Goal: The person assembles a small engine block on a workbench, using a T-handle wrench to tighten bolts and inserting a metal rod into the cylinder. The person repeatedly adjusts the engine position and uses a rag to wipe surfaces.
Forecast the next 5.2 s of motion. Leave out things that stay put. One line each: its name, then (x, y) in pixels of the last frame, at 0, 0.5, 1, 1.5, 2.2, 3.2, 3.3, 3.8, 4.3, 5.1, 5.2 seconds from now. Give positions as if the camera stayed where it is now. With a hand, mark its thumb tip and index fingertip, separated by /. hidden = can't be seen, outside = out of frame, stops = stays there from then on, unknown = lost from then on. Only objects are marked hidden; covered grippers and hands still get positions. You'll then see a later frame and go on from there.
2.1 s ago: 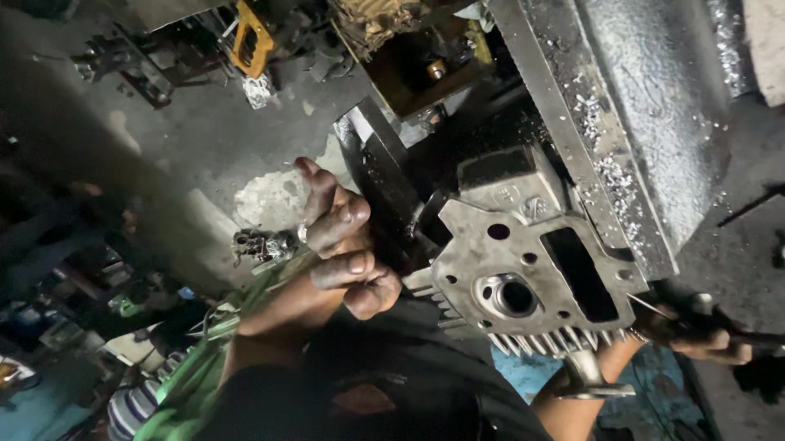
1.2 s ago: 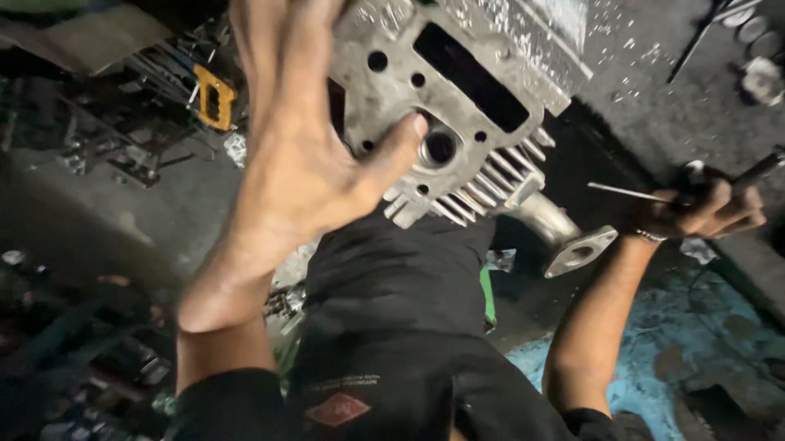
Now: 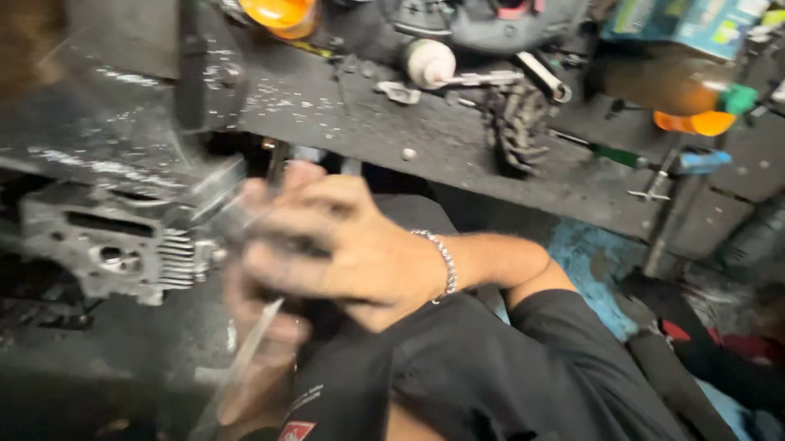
steel T-handle wrench with pilot rod: (255, 337) (370, 252) (336, 281) (348, 278) (318, 288) (338, 217) (329, 213) (309, 213) (317, 210) (335, 195) (337, 201)
dirty striped rag: (520, 125) (496, 132) (370, 267) (379, 231) (366, 255) (461, 106) (480, 93) stops
small metal cutter head: hidden (390, 243) hidden hidden hidden (369, 217) (367, 211) (357, 214) (363, 215) (384, 198) (388, 200)
left hand: (308, 291)/(258, 199) (359, 274)/(359, 249) (340, 285)/(344, 269) (357, 278)/(340, 245) (328, 276)/(309, 287) (309, 196)/(303, 215) (300, 190)/(298, 211) (267, 184)/(279, 210) (275, 178)/(287, 200) (303, 170)/(314, 191) (303, 174)/(315, 194)
right hand: (346, 279)/(290, 245) (483, 172)/(489, 134) (362, 286)/(363, 272) (378, 251)/(373, 239) (348, 280)/(351, 273) (465, 151)/(476, 119) (409, 184)/(409, 173) (361, 226)/(359, 205) (365, 223)/(366, 207) (387, 211)/(381, 201) (389, 212)/(382, 190)

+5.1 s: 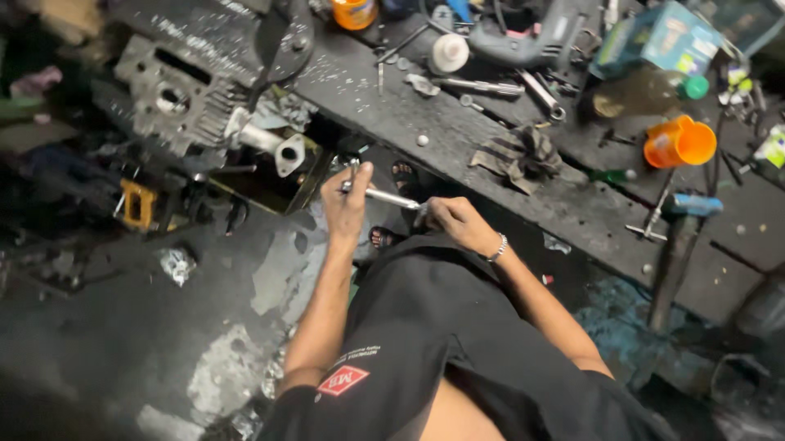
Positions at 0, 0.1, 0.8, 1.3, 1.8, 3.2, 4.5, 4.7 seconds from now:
steel T-handle wrench with pilot rod: (383, 196) (385, 198) (368, 211) (341, 240) (345, 194) (366, 176) (373, 227) (391, 217)
small metal cutter head: hidden hidden hidden hidden hidden hidden (451, 179) (434, 205)
left hand: (363, 166)/(367, 189) (363, 168)/(367, 191) (356, 199)/(352, 211) (357, 227)/(349, 246) (346, 189)/(352, 202) (363, 173)/(365, 179) (384, 230)/(371, 221) (401, 227)/(390, 214)
right hand: (424, 220)/(420, 210) (425, 221)/(423, 201) (440, 208)/(448, 197) (520, 153)/(521, 136) outside outside (451, 185)/(448, 170) (444, 210)/(442, 199)

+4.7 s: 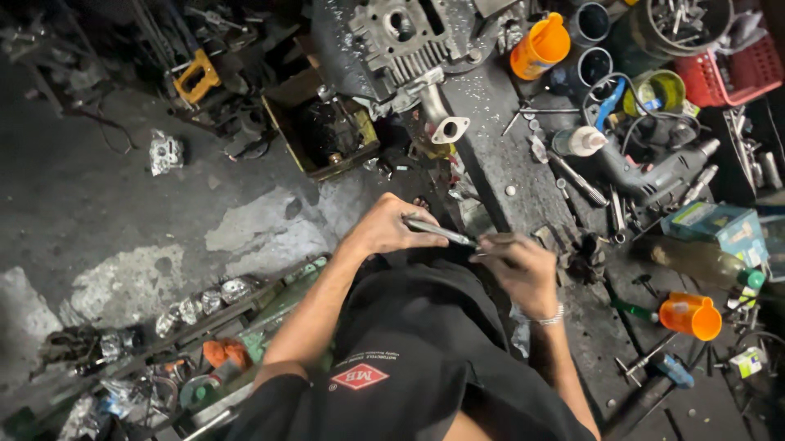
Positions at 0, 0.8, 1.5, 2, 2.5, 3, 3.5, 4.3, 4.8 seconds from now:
steel T-handle wrench with pilot rod: (435, 229) (442, 220) (440, 219) (444, 214) (436, 202) (471, 177) (555, 82) (413, 28) (419, 65)
small metal cutter head: (478, 246) (472, 249) (468, 244) (474, 235) (472, 209) (498, 149) (523, 42) (396, 12) (410, 56)
left hand: (438, 242)/(435, 227) (444, 229)/(444, 214) (443, 228)/(443, 213) (446, 222)/(445, 208) (437, 212)/(433, 198) (478, 200)/(467, 169) (427, 150)/(430, 142) (350, 10)/outside (346, 23)/(340, 2)
right hand: (481, 256)/(490, 246) (496, 239)/(470, 275) (498, 236)/(464, 261) (493, 225)/(472, 258) (501, 189)/(476, 216) (513, 226)/(491, 181) (555, 101)/(555, 59) (442, 35)/(416, 13) (416, 88)/(420, 57)

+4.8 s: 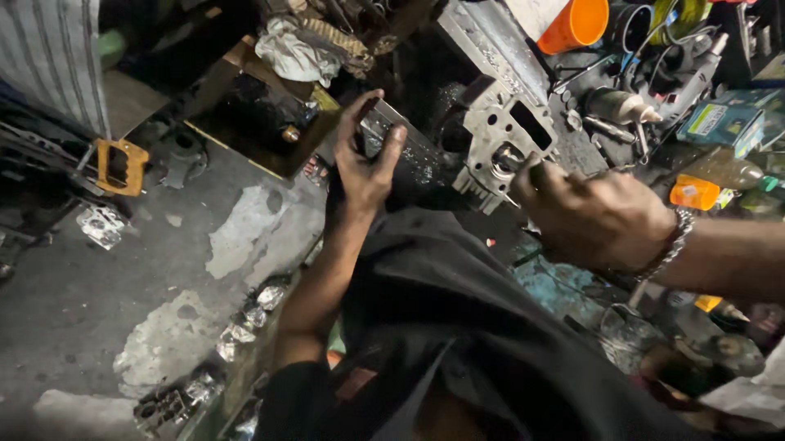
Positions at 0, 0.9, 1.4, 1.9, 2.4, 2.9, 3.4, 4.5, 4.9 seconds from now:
steel T-handle wrench with pilot rod: (525, 176) (546, 184) (582, 214) (618, 256) (547, 214) (557, 230) (528, 203) (522, 200) (561, 225)
small metal cutter head: (505, 160) (521, 174) (560, 200) (543, 200) (527, 201) (508, 196) (511, 192) (501, 187) (529, 204)
left hand: (400, 128)/(376, 94) (540, 314)/(534, 285) (574, 338)/(563, 325) (617, 267)/(539, 263) (528, 338)/(492, 275) (686, 178)/(632, 131) (517, 330)/(497, 280) (489, 340)/(471, 276) (652, 171)/(646, 102)
right hand: (534, 211)/(524, 164) (581, 220)/(557, 170) (607, 250)/(609, 224) (696, 260)/(719, 224) (575, 266)/(572, 213) (653, 277)/(672, 239) (556, 253)/(549, 188) (553, 257)/(545, 194) (556, 267)/(561, 206)

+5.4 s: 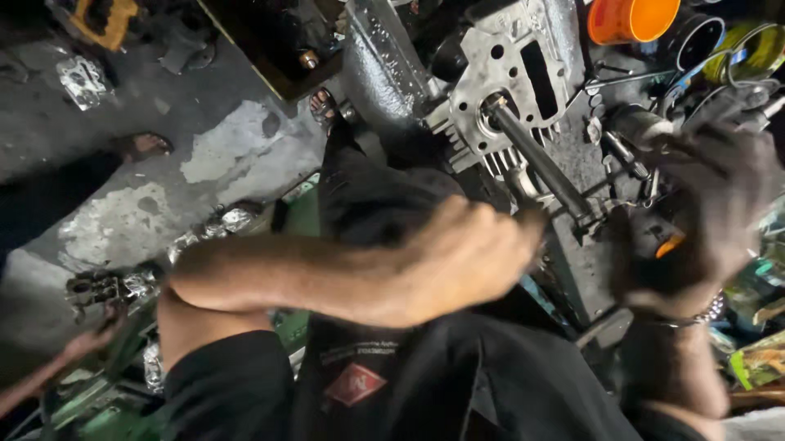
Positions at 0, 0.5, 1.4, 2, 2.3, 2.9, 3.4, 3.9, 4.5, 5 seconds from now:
steel T-handle wrench with pilot rod: (540, 165) (545, 173) hidden hidden hidden (640, 163) (667, 122) (675, 122) (641, 239) (663, 215)
small metal cutter head: (494, 108) (526, 158) hidden hidden hidden (682, 136) (704, 84) (719, 78) (696, 180) (686, 224)
left hand: (526, 224)/(496, 229) (460, 255)/(460, 210) (364, 92)/(355, 59) (459, 107)/(439, 94) (448, 99)/(412, 65) (418, 115)/(394, 71) (362, 57)/(376, 34) (382, 34)/(387, 13) (436, 8)/outside (428, 5)/outside
right hand: (615, 214)/(646, 165) (551, 234)/(555, 185) (542, 178)/(584, 134) (556, 180)/(599, 135) (588, 192)/(630, 156) (603, 182)/(656, 160) (633, 152)/(657, 123) (646, 136)/(670, 113) (627, 232)/(657, 241) (676, 165)/(706, 159)

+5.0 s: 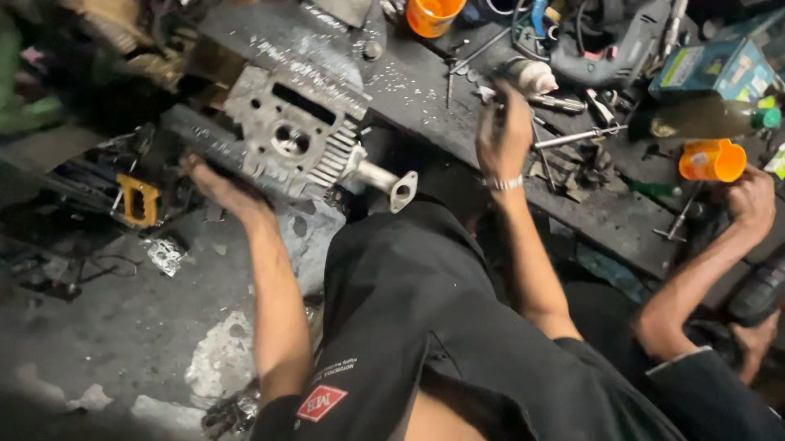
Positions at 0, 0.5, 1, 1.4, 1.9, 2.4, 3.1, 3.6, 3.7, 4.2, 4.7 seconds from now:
engine valve (thin metal rod with round head): hidden hidden (320, 155) (314, 168) (358, 182) (294, 170) (288, 180) (288, 180) (291, 178) hidden hidden
left hand: (192, 165)/(183, 147) (188, 231)/(190, 221) (181, 187)/(191, 178) (245, 135)/(231, 118) (286, 172)/(229, 80) (165, 131)/(147, 102) (265, 119)/(246, 118) (269, 95)/(258, 138) (269, 93)/(261, 129) (270, 89)/(266, 98) (273, 80)/(272, 85)
right hand: (492, 106)/(505, 86) (463, 74)/(479, 75) (320, 153)/(345, 157) (308, 169)/(327, 185) (375, 175)/(403, 190) (312, 171)/(331, 185) (297, 180)/(315, 196) (295, 213)/(304, 194) (298, 208)/(303, 191) (277, 214)/(289, 185) (270, 206)/(286, 174)

